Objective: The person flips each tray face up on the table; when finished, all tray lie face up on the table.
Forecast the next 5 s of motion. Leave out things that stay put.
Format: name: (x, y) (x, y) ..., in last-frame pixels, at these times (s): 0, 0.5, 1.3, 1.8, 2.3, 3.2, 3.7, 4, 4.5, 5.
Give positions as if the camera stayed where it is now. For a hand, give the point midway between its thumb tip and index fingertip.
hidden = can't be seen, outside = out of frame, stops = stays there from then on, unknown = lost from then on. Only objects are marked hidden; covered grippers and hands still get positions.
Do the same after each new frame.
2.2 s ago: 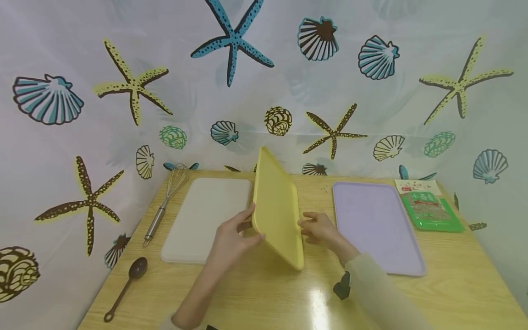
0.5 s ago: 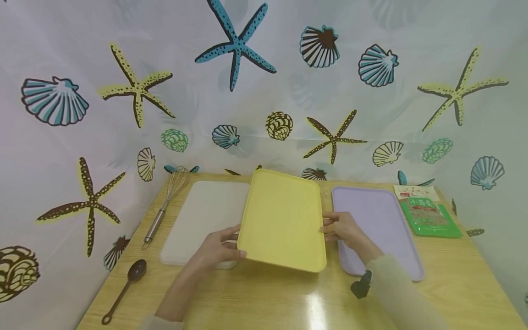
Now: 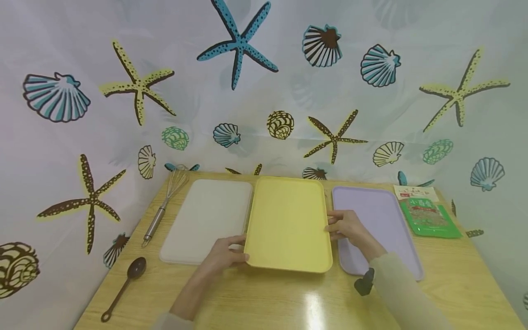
left hand: (236, 237) (239, 240) (234, 244) (238, 239) (238, 238) (218, 222) (189, 220) (181, 222) (177, 224) (178, 225)
right hand: (306, 216) (308, 215) (308, 217) (308, 217) (308, 217) (302, 207) (280, 209) (267, 207) (240, 208) (229, 210)

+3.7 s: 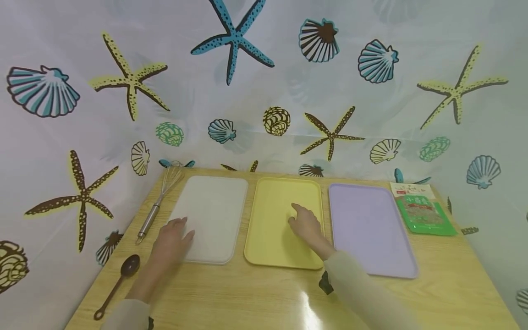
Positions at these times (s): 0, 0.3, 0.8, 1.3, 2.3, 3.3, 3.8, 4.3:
left hand: (184, 218) (176, 219) (172, 222) (173, 223) (172, 237) stops
right hand: (276, 206) (263, 205) (236, 205) (224, 208) (221, 211) (227, 201) (226, 198) (224, 194)

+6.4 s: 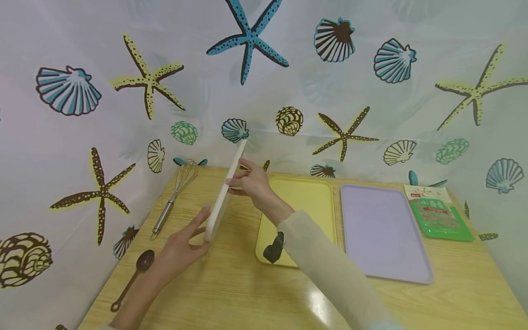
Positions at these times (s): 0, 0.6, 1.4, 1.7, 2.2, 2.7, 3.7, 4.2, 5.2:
white tray: (225, 194) (225, 203) (223, 205) (222, 203) (216, 203) (213, 204) (209, 198) (213, 205) (217, 212)
left hand: (201, 220) (204, 217) (200, 214) (197, 212) (186, 208) (179, 209) (161, 212) (164, 222) (168, 228)
right hand: (223, 169) (219, 169) (214, 169) (228, 185) (231, 209) (229, 209) (234, 209) (239, 209) (239, 211)

